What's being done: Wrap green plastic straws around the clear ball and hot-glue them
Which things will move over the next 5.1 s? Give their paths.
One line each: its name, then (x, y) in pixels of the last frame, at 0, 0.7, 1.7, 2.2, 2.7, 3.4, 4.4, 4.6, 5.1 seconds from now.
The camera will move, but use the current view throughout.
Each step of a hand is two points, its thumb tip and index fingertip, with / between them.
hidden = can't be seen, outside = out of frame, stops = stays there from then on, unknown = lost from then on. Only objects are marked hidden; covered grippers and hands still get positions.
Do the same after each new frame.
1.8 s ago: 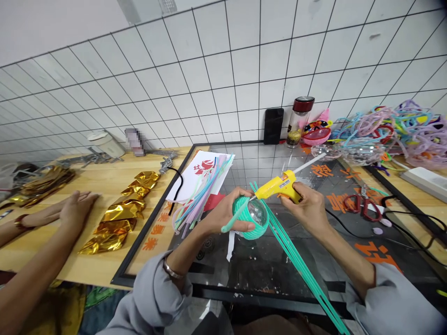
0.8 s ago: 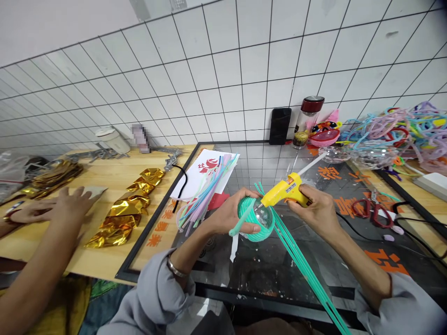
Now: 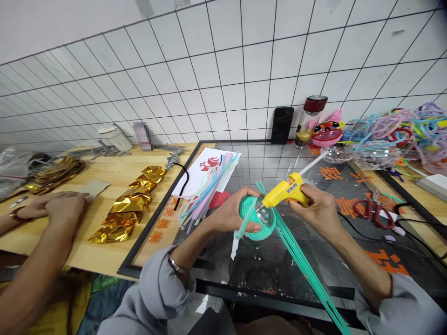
yellow hot glue gun: (288, 189) (290, 187) (291, 185) (291, 185) (290, 186) (291, 185) (308, 174) (310, 179) (306, 183)
right hand: (290, 198)/(305, 206) (290, 196)/(306, 206) (291, 195)/(309, 206) (291, 195)/(309, 206) (291, 196)/(309, 205) (292, 195)/(310, 205) (302, 184)/(312, 193) (304, 185)/(314, 189) (305, 185)/(314, 185)

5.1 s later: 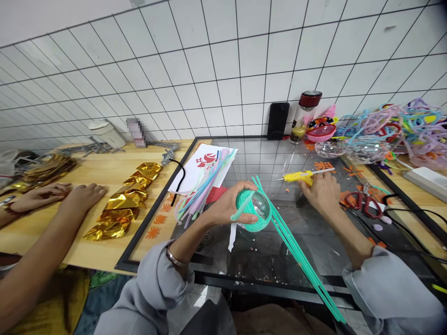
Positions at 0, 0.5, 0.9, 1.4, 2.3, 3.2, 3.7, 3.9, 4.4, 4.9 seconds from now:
left hand: (257, 222)/(256, 192) (258, 223)/(258, 192) (258, 223)/(257, 192) (258, 223)/(258, 193) (259, 222)/(256, 194) (260, 222)/(253, 195) (260, 220)/(256, 197) (261, 221)/(257, 198) (259, 235)/(258, 197) (259, 237)/(259, 196)
right hand: (301, 180)/(309, 179) (253, 211)/(240, 210) (274, 214)/(260, 211) (273, 215)/(260, 217) (269, 215)/(258, 218) (270, 215)/(258, 218) (268, 214)/(258, 216) stops

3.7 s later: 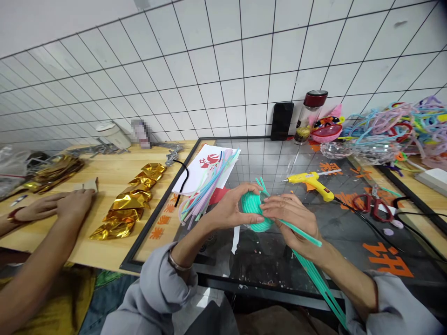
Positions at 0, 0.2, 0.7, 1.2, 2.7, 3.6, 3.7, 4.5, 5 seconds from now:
left hand: (264, 222)/(260, 199) (265, 223)/(261, 200) (263, 238)/(262, 199) (263, 240)/(263, 198) (262, 233)/(264, 196) (264, 230)/(260, 194) (264, 229)/(259, 193) (265, 238)/(264, 201) (265, 238)/(266, 201)
right hand: (273, 216)/(263, 219) (273, 216)/(263, 219) (274, 216)/(264, 217) (274, 216)/(265, 218) (273, 217)/(262, 217) (274, 214)/(266, 200) (277, 210)/(271, 194) (272, 215)/(264, 213) (273, 214)/(264, 218)

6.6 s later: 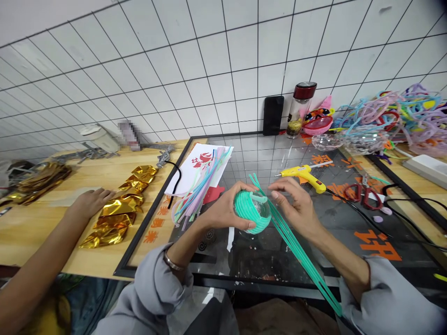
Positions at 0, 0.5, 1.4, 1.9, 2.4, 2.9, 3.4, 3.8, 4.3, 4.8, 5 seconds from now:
yellow hot glue gun: (301, 174) (300, 173) (284, 173) stops
left hand: (257, 231)/(254, 195) (254, 222)/(250, 189) stops
right hand: (273, 192)/(268, 191) (295, 177)/(305, 177) (285, 182)/(289, 176) (284, 183)/(288, 178) (279, 185)/(286, 179) (279, 185)/(286, 179) (280, 186)/(286, 180) (280, 185)/(286, 180) (279, 184)/(287, 181) stops

